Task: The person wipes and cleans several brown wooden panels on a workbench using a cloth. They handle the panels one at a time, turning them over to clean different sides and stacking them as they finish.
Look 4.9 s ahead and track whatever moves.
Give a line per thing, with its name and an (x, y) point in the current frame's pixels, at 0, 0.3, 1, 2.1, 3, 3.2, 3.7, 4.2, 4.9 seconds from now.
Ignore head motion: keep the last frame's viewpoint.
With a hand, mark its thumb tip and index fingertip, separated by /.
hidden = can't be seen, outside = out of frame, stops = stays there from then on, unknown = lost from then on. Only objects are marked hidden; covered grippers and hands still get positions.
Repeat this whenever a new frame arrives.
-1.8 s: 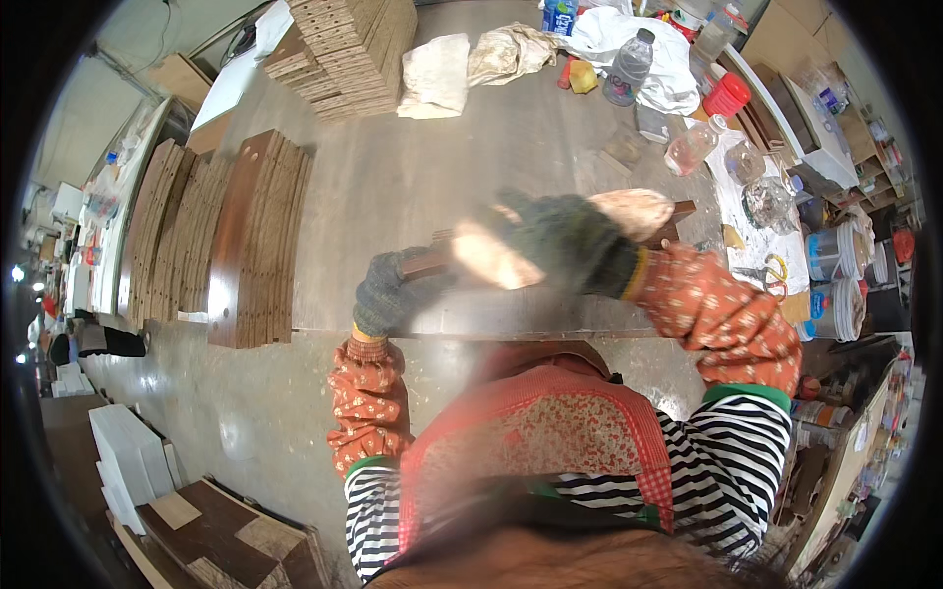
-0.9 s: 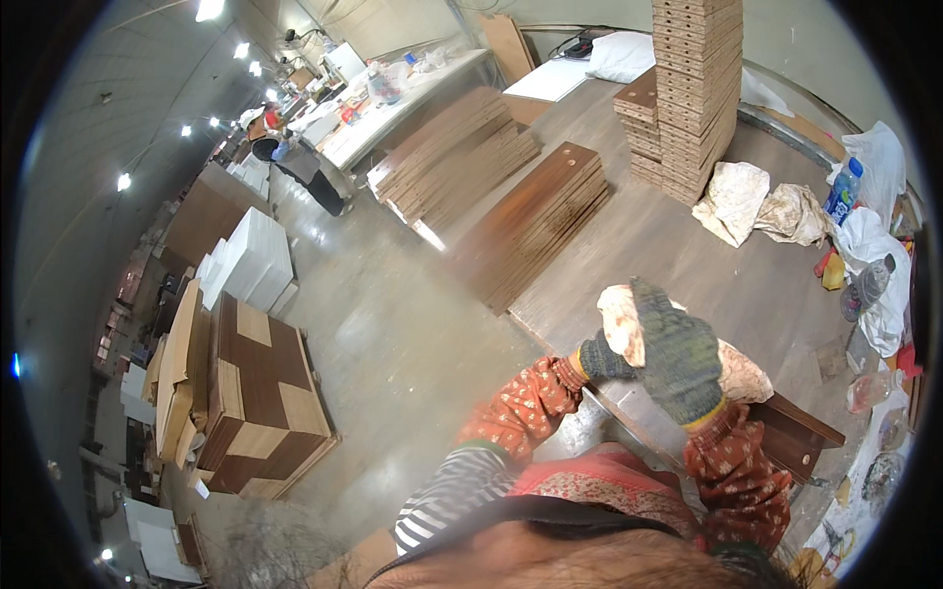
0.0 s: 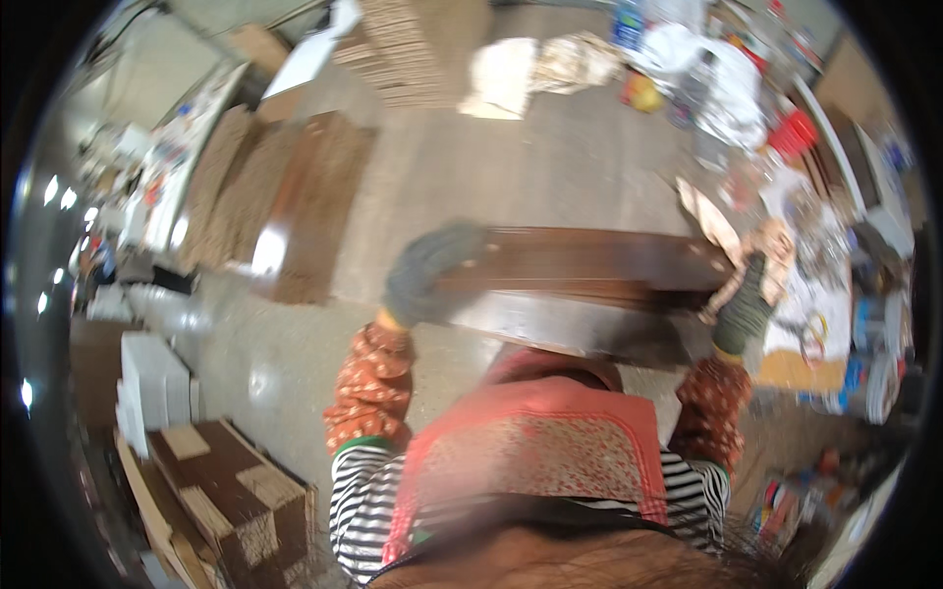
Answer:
stained cream wiping cloth: (744, 250) (773, 293) (756, 293) (786, 308) (766, 229) (676, 215) (756, 203) (727, 240) (674, 191)
brown wooden panel with drilled holes: hidden (597, 259) (597, 259) (617, 248) (596, 235) (576, 234) (591, 243) (597, 286) (622, 251)
left hand: (471, 277)/(480, 244) (441, 252)/(460, 231) (529, 250)/(527, 219) (544, 272)/(564, 233) (526, 250)/(528, 226) (528, 249)/(526, 226) (532, 255)/(528, 236) (581, 303)/(589, 248) (572, 305)/(568, 257)
right hand: (729, 258)/(747, 246) (785, 278)/(788, 276) (762, 274)/(773, 262) (770, 303)/(777, 273) (748, 248)/(757, 215) (685, 222)/(687, 176) (747, 219)/(764, 171) (675, 237)/(679, 189) (678, 204)/(680, 159)

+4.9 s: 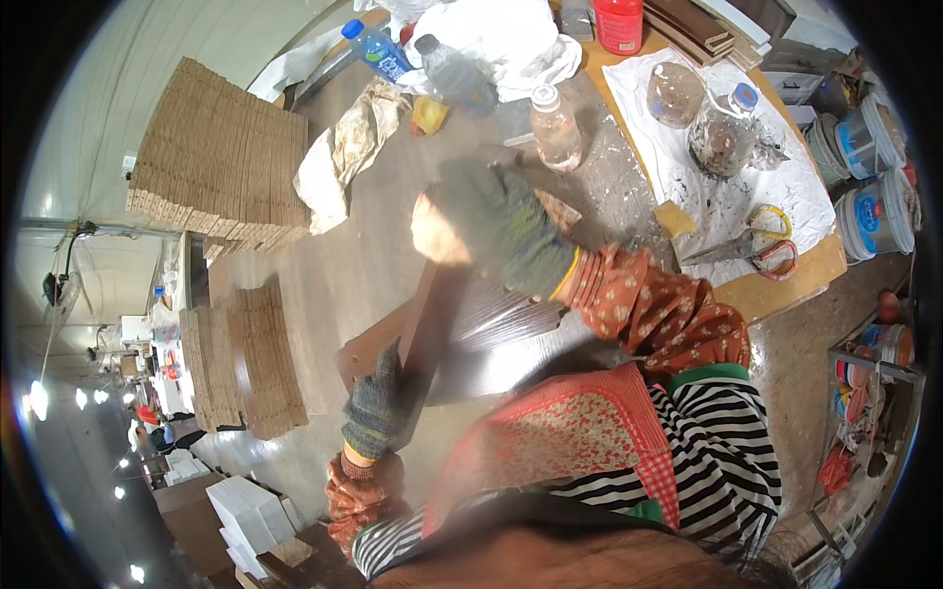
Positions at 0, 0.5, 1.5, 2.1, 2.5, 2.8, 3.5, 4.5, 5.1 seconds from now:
stained cream wiping cloth: (442, 233) (504, 185) (526, 113) (581, 133) (624, 120) (594, 131) (512, 238) (454, 234) (500, 145)
brown wooden panel with drilled holes: (435, 312) (439, 291) (472, 312) (457, 313) (457, 313) (457, 313) (475, 349) (453, 340) (394, 322)
small clear bottle of pinkish liquid: (556, 131) (556, 131) hidden hidden (564, 100) (564, 103) (563, 113) stops
left hand: (417, 377)/(397, 340) (419, 375)/(398, 340) (447, 370)/(416, 320) (475, 348)/(425, 289) (474, 346)/(424, 287) (462, 343)/(418, 288) (422, 403)/(410, 395) (464, 407)/(444, 391) (319, 440)/(321, 407)
right hand: (455, 241)/(431, 196) (501, 183)/(490, 135) (542, 112)/(519, 67) (568, 96)/(558, 70) (645, 92)/(636, 67) (584, 98)/(574, 73) (499, 247)/(482, 231) (444, 247)/(412, 231) (474, 183)/(466, 167)

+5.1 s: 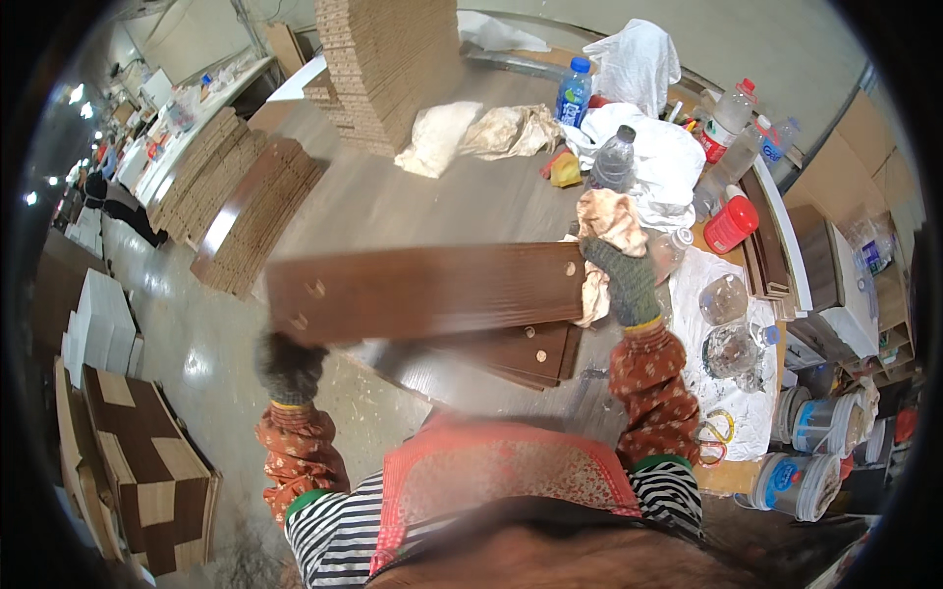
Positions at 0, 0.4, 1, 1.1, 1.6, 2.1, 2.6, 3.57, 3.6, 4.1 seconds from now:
stained cream wiping cloth: (604, 239) (512, 299) (543, 340) stops
brown wooden panel with drilled holes: (435, 290) (361, 257) (515, 297) (518, 303) (490, 310) (490, 319) (456, 296) (436, 307) (439, 307) (438, 333)
small yellow sanding pad: hidden (677, 375) (677, 375) (665, 369) (633, 329) (547, 339) (476, 319) (628, 253) (626, 257) (603, 264)
left hand: (274, 327)/(295, 301) (387, 289)/(350, 236) (484, 289)/(493, 268) (482, 295)/(490, 269) (375, 341)/(356, 331) (391, 366)/(395, 352) (346, 365)/(361, 356) (312, 371)/(319, 360) (311, 372)/(317, 360) (307, 380)/(305, 364)
right hand: (578, 249)/(578, 233) (512, 316)/(531, 266) (649, 366)/(670, 359) (642, 374)/(662, 361) (611, 341)/(631, 307) (546, 359)/(541, 323) (499, 351)/(471, 322) (592, 280)/(592, 240) (594, 282)/(594, 242) (583, 280)/(585, 241)

